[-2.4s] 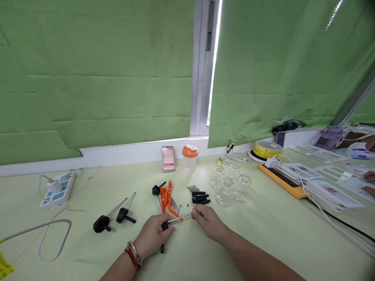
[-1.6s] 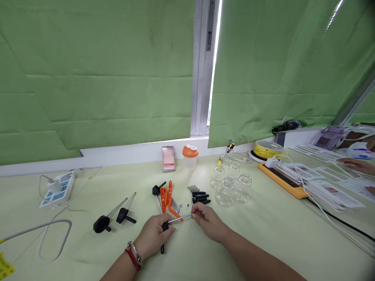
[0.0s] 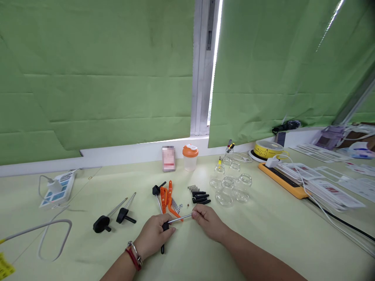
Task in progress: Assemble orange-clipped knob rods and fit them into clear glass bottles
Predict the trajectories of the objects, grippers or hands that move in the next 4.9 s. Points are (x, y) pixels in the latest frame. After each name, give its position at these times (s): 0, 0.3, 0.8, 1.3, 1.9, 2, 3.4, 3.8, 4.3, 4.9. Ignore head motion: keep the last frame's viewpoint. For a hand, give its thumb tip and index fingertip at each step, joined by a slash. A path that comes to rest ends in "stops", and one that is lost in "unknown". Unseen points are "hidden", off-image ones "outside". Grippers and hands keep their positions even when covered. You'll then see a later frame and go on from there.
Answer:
black knob with metal rod: (169, 223) (169, 223) (169, 224) (168, 224) (168, 224) (168, 224) (169, 224) (169, 224) (164, 217) (135, 204)
left hand: (175, 228)/(176, 227) (175, 228)/(177, 226) (174, 229)/(177, 225) (174, 228)/(177, 226) (174, 229)/(177, 226) (174, 229)/(176, 227) (174, 229)/(176, 227) (175, 228)/(177, 226) (170, 219)/(169, 220) (140, 204)/(136, 209)

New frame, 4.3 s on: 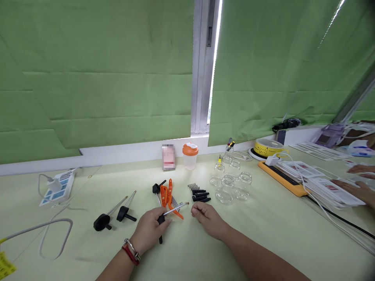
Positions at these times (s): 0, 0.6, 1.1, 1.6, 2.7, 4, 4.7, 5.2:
black knob with metal rod: (164, 215) (135, 202) (135, 205) (132, 208) stops
black knob with metal rod: (157, 192) (157, 192) (157, 192) (156, 193) (156, 216) (170, 222) stops
small metal nut: (188, 203) (188, 203) hidden hidden hidden (195, 209) (196, 214) (195, 213)
left hand: (170, 217)/(169, 218) (140, 202)/(136, 207) (140, 203)/(141, 194) (147, 200)/(159, 193) (155, 216)/(154, 217) (176, 229)/(177, 226) stops
right hand: (193, 210)/(195, 217) (194, 210)/(195, 218) (194, 213)/(187, 204) (194, 215)/(184, 206) (197, 213)/(194, 217) (197, 207)/(197, 208) (195, 212)/(197, 211) (195, 213)/(197, 212)

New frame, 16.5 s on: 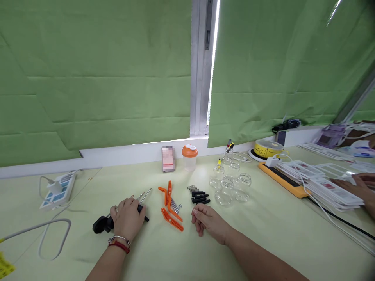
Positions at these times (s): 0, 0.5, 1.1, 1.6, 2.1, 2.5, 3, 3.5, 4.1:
orange plastic clip: (172, 221) (172, 221) (172, 221) (174, 221) (177, 226) (175, 229) (176, 231) (178, 236) (175, 233)
left hand: (143, 205)/(141, 208) (143, 204)/(139, 207) (147, 204)/(144, 199) (167, 219)/(173, 214) (171, 227)/(180, 221) (170, 225)/(172, 216) (171, 221)/(171, 232) (173, 226)/(176, 229) (169, 235)/(176, 225)
right hand: (193, 210)/(195, 219) (193, 211)/(195, 221) (193, 213)/(194, 222) (192, 216)/(194, 222) (192, 222)/(192, 224) (191, 229)/(190, 230) (192, 230)/(190, 230) (189, 262)/(180, 222) (190, 258)/(181, 221)

